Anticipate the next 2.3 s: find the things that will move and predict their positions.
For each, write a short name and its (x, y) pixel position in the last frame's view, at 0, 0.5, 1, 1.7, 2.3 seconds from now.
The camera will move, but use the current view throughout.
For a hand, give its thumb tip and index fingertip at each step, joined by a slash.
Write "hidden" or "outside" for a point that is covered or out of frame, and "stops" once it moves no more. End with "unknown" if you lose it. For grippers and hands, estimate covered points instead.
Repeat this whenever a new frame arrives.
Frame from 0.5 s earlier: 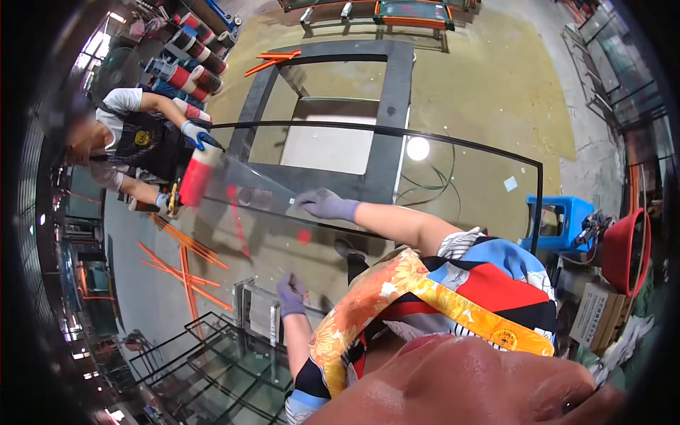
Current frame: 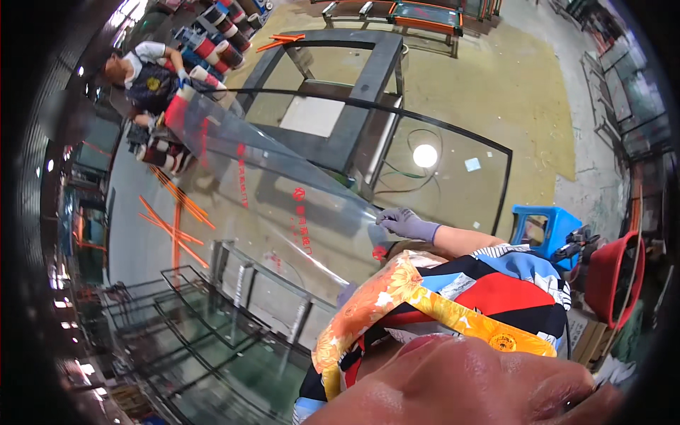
clear plastic film with red print: (282, 202) (338, 196) (369, 195) (338, 192) (315, 191)
left hand: (352, 285)/(352, 289) (422, 283)/(425, 285) (431, 249)/(431, 251) (420, 255)/(420, 256) (419, 267)/(423, 266)
right hand: (387, 226)/(383, 225) (455, 222)/(451, 219) (447, 178)/(445, 177) (436, 187)/(432, 182) (411, 261)/(418, 263)

